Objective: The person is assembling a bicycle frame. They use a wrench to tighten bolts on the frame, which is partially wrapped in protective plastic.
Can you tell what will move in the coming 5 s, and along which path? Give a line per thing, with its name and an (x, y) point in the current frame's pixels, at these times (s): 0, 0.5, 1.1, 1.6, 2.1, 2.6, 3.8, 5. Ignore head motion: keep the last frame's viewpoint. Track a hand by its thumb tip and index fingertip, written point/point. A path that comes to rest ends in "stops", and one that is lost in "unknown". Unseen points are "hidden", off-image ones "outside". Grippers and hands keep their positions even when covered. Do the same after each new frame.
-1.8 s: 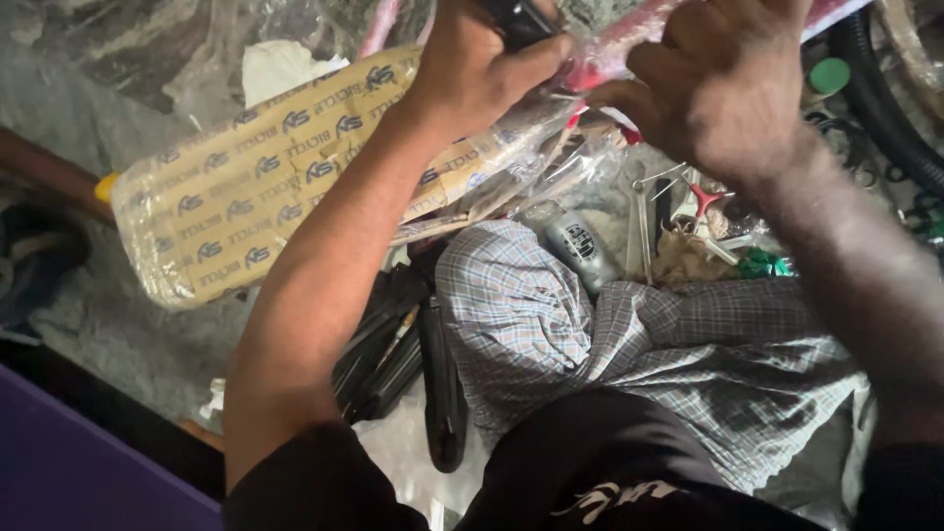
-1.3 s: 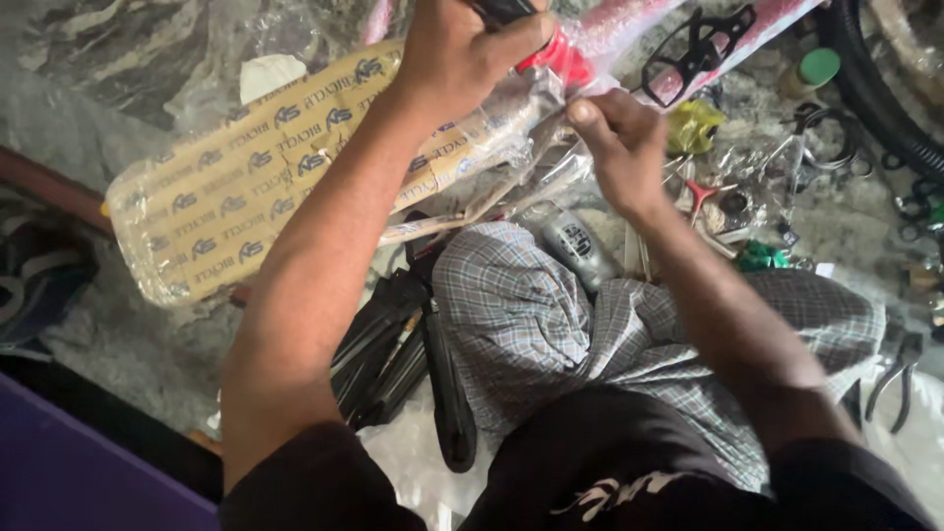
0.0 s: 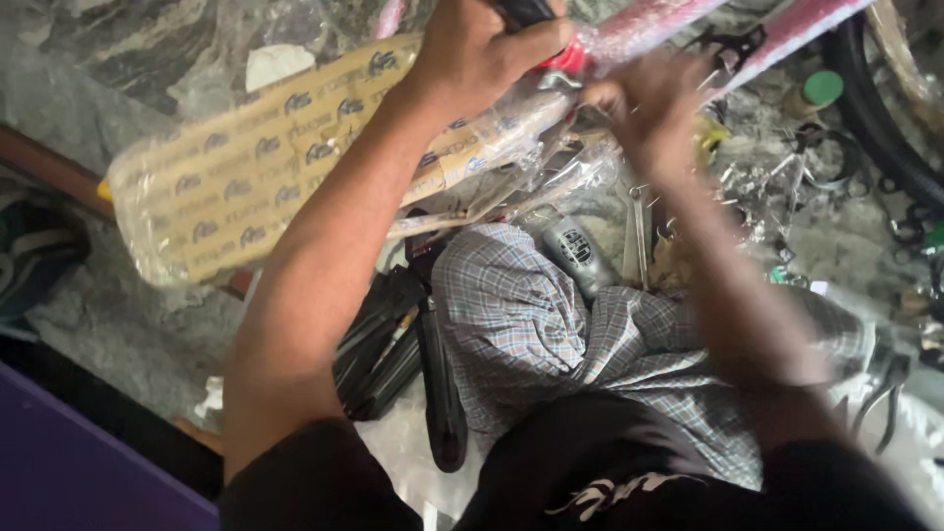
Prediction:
steel ring wrench: (575, 84) (581, 55) (624, 72) (587, 87) (577, 56) (611, 57) (565, 90) hidden
plastic-wrapped pink bicycle frame with rear carrier: (587, 50) (574, 35) (589, 49) (586, 46) (582, 34) (587, 35) (592, 60) (586, 58)
left hand: (562, 32)/(544, 41) (542, 26)/(530, 30) (561, 27)/(541, 36) (564, 84)/(537, 44) (560, 32)/(533, 23) (568, 31)/(542, 19) (578, 43)/(539, 39) (564, 84)/(549, 41)
right hand: (570, 81)/(592, 83) (614, 92)/(652, 72) (602, 104)/(639, 94) (567, 87)/(571, 97) (580, 62)/(624, 38) (603, 98)/(639, 88) (563, 76)/(563, 88) (614, 91)/(630, 78)

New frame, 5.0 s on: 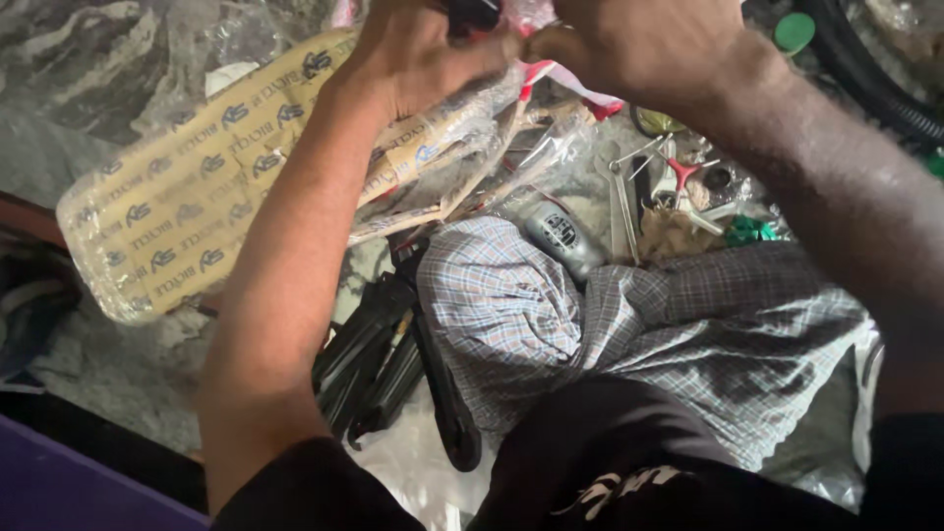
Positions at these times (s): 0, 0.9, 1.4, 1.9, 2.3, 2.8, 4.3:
steel ring wrench: hidden (553, 37) (527, 47) (512, 43) (547, 63) (622, 2) (562, 69)
plastic-wrapped pink bicycle frame with rear carrier: (531, 30) (524, 19) (534, 18) (530, 11) (535, 20) (536, 24) (539, 32)
left hand: (511, 60)/(492, 16) (507, 72)/(484, 33) (498, 79)/(494, 23) (501, 78)/(501, 30) (501, 79)/(499, 32) (502, 87)/(501, 35) (508, 87)/(494, 44)
right hand: (568, 60)/(583, 44) (526, 43)/(543, 30) (578, 54)/(625, 27) (581, 13)/outside (534, 80)/(540, 77) (554, 52)/(612, 24) (548, 26)/outside

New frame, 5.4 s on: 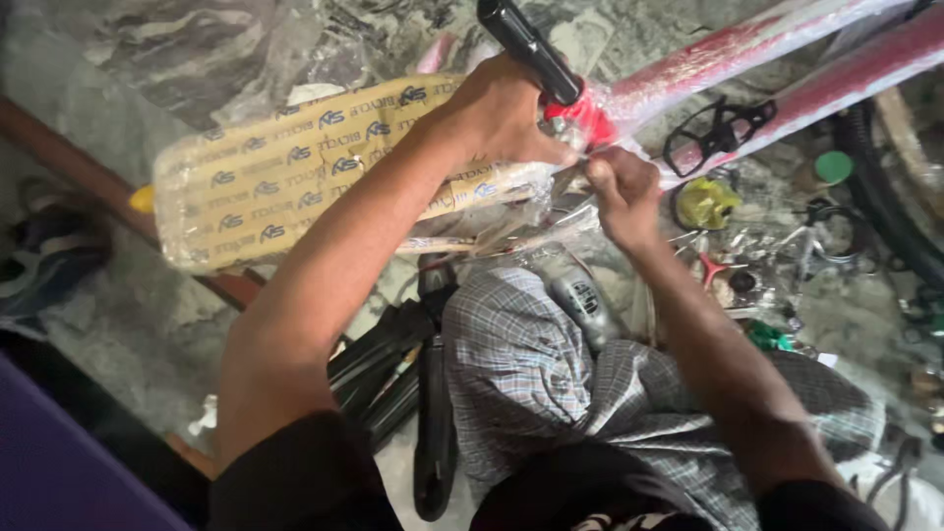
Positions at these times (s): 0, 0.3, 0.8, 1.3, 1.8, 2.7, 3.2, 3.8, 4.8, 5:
steel ring wrench: (586, 150) (595, 119) (590, 132) (567, 113) (589, 134) (615, 140) (606, 130) (608, 128) (606, 132) (612, 120)
plastic-wrapped pink bicycle frame with rear carrier: (602, 112) (600, 102) (596, 104) (590, 105) (599, 101) (619, 108) (621, 138) (610, 138) (611, 135) (613, 129)
left hand: (568, 157)/(567, 100) (562, 140)/(567, 96) (567, 143)/(551, 98) (566, 135)/(558, 99) (566, 151)/(563, 94) (597, 151)/(568, 109) (612, 113)/(574, 102) (607, 111)/(574, 123) (618, 98)/(566, 117) (618, 99)/(578, 122)
right hand: (588, 160)/(585, 162) (633, 135)/(695, 123) (581, 134)/(590, 135) (636, 103)/(660, 100) (586, 132)/(595, 128) (608, 129)/(617, 123) (639, 131)/(692, 123) (662, 130)/(704, 125) (671, 126)/(689, 114) (661, 114)/(695, 103)

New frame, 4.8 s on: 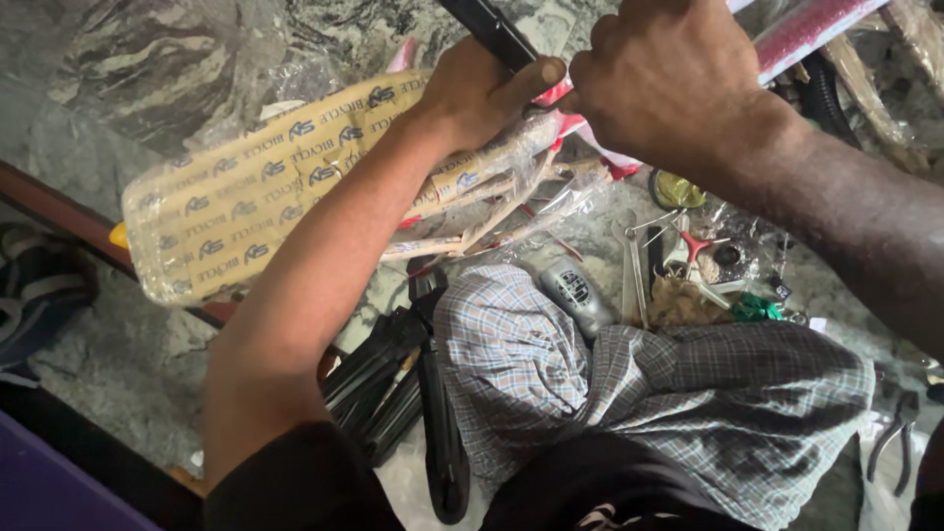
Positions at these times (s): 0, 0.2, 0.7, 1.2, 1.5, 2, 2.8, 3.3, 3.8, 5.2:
steel ring wrench: (549, 105) (555, 93) (560, 111) (537, 112) (644, 75) (651, 75) (580, 116) (540, 98) (584, 105) (549, 114)
plastic-wrapped pink bicycle frame with rear carrier: (561, 109) (560, 102) (570, 72) (557, 108) (572, 80) (574, 79) (582, 75) (563, 107) (585, 69) (566, 96)
left hand: (557, 70)/(518, 98) (555, 70)/(530, 101) (541, 77)/(523, 83) (548, 73)/(519, 96) (552, 77)/(538, 85) (555, 78)/(529, 94) (564, 67)/(528, 89) (565, 69)/(517, 83) (573, 64)/(530, 87) (569, 72)/(519, 90)
right hand: (609, 90)/(625, 77) (600, 80)/(630, 65) (548, 111)/(560, 108) (571, 97)/(622, 87) (572, 108)/(605, 89) (570, 106)/(619, 103) (568, 115)/(576, 104) (568, 99)/(620, 76) (563, 109)/(571, 95) (587, 103)/(632, 92)

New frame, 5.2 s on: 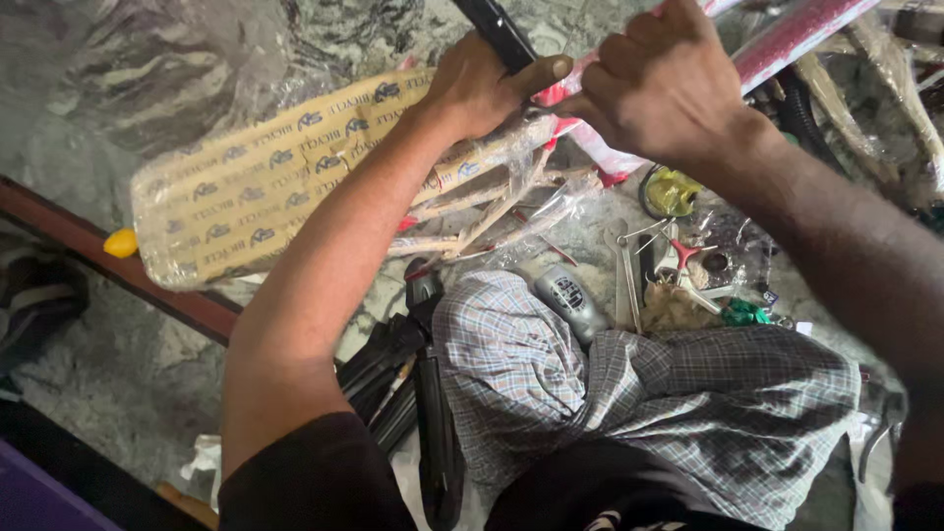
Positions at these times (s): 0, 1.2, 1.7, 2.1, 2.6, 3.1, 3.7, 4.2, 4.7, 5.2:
steel ring wrench: (549, 109) (552, 90) (576, 107) (625, 72) (584, 75) (621, 73) (590, 107) (552, 105) (662, 38) (670, 33)
plastic-wrapped pink bicycle frame with rear carrier: (563, 94) (566, 103) (579, 76) (573, 78) (579, 69) (572, 76) (577, 80) (560, 94) (575, 77) (573, 88)
right hand: (585, 99)/(626, 89) (578, 67)/(613, 66) (557, 81)/(586, 67) (585, 103)/(635, 92) (552, 85)/(589, 73) (588, 107)/(632, 94) (559, 95)/(575, 87) (584, 80)/(626, 72) (583, 82)/(628, 75) (576, 89)/(630, 76)

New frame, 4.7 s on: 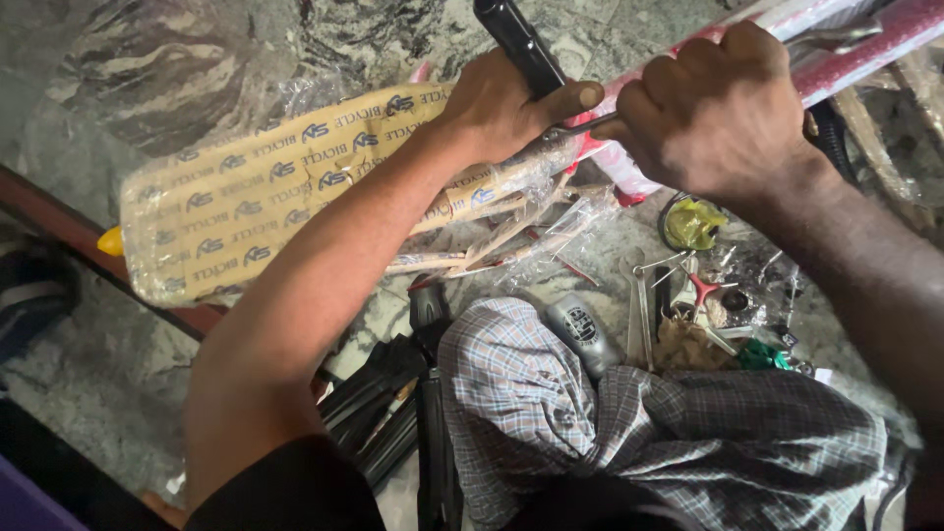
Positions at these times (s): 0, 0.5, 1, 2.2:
steel ring wrench: (701, 83) (709, 77) (609, 134) hidden
plastic-wrapped pink bicycle frame with rear carrier: (602, 106) (599, 118) (590, 100) (564, 116)
left hand: (594, 101)/(541, 119) (595, 105)/(534, 122) (578, 96)/(539, 114) (732, 358)/(727, 347)
right hand: (613, 120)/(662, 118) (605, 127)/(664, 118) (569, 139)/(584, 127) (699, 343)/(689, 337)

